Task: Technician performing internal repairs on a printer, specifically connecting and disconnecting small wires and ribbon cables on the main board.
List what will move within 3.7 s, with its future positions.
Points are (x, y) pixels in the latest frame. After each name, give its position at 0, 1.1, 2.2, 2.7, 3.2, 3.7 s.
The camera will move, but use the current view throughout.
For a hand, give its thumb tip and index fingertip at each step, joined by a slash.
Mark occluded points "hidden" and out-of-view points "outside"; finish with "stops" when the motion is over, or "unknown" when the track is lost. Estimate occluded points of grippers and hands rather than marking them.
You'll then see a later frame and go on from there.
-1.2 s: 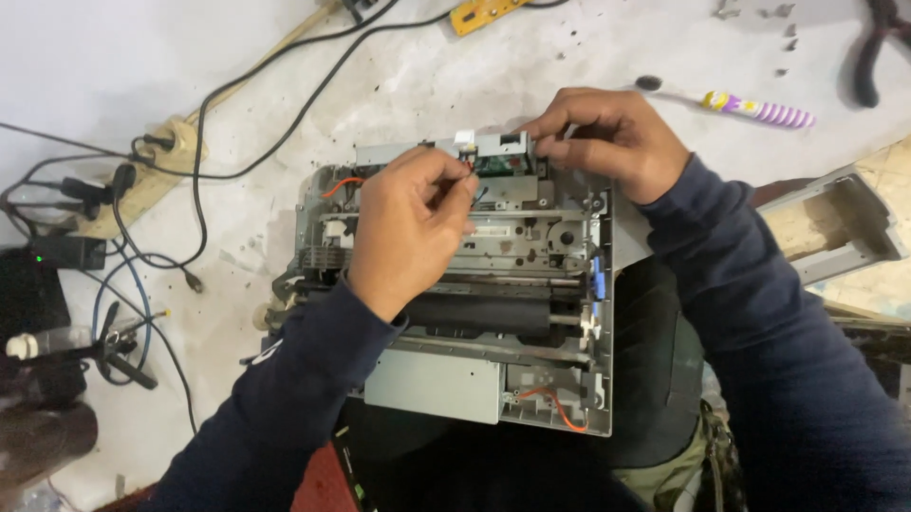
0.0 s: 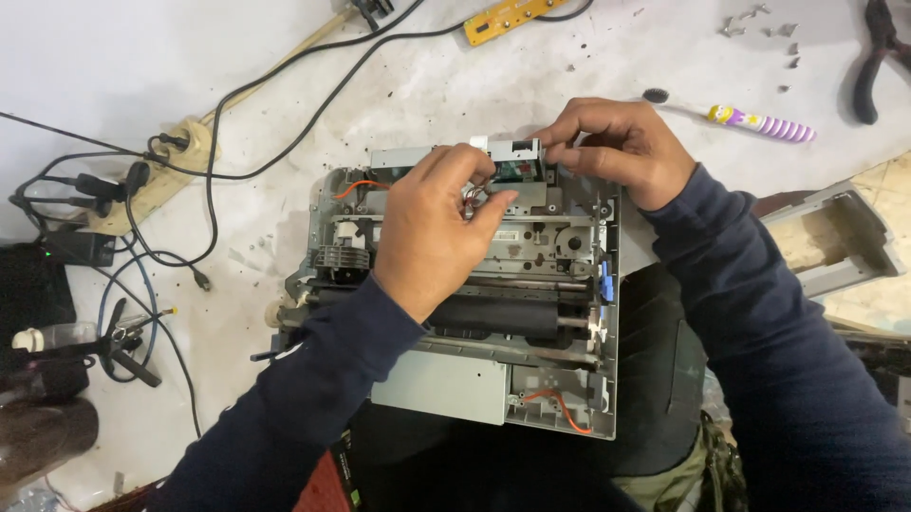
left hand: (505, 193)/(486, 182) (484, 186)/(490, 178) (480, 180)/(472, 208) (478, 183)/(477, 218) (487, 187)/(482, 215) (482, 182)/(479, 203)

